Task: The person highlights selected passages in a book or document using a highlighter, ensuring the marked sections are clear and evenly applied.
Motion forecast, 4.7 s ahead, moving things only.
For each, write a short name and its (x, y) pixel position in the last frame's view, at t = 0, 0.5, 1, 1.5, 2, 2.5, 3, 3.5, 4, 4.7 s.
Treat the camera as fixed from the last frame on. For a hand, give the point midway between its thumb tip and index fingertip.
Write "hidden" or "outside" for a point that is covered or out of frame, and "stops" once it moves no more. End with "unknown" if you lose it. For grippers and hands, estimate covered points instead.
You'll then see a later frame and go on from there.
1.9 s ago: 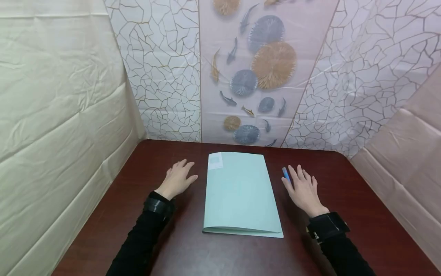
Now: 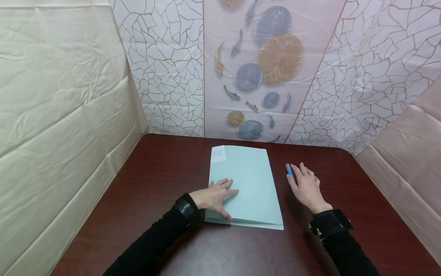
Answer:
mint green folder with printed pages: (243, 186) (243, 183) (244, 176) (241, 170) (239, 169) (235, 170) (230, 175) (217, 172) (211, 170) (207, 171)
left hand: (239, 204) (238, 202) (233, 199) (230, 182) (222, 178) (221, 173) (211, 170) (193, 167) (174, 155) (194, 185)
right hand: (293, 170) (293, 169) (292, 170) (291, 169) (289, 169) (282, 172) (278, 175) (274, 182) stops

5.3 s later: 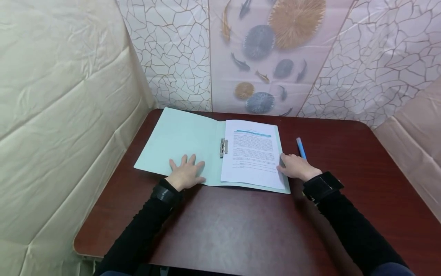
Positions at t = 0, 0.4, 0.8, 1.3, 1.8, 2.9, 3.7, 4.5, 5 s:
blue highlighter: (302, 150) (302, 150) (302, 150) (300, 147) (299, 148) (261, 153) (262, 149) (264, 148) (269, 141)
translucent highlighter cap: (299, 140) (299, 140) (299, 140) (298, 141) (291, 141) (244, 158) (247, 154) (247, 152) hidden
right hand: (283, 162) (283, 162) (284, 164) (306, 154) (310, 156) (273, 151) (258, 151) (259, 152) (270, 140)

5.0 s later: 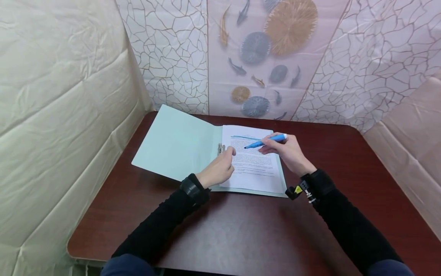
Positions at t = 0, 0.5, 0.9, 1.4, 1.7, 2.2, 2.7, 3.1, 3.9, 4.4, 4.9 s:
blue highlighter: (266, 142) (272, 136) (273, 134) (273, 133) (275, 132) (278, 132) (278, 131) (277, 130) (265, 131) (256, 129) (250, 128)
left hand: (240, 159) (235, 196) (234, 197) (237, 189) (238, 174) (237, 176) stops
right hand: (266, 141) (275, 135) (274, 131) (274, 131) (275, 131) (275, 131) (273, 129) (271, 129) (261, 129) (252, 127) (247, 125)

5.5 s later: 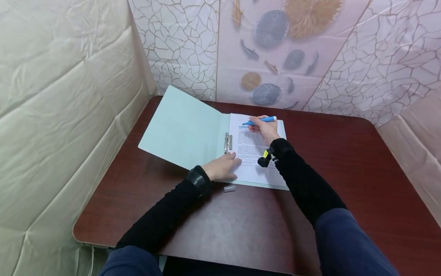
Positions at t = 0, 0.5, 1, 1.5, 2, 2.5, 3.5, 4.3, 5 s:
blue highlighter: (260, 121) (258, 124) (255, 123) stops
right hand: (256, 119) (255, 121) (251, 121) (250, 122) stops

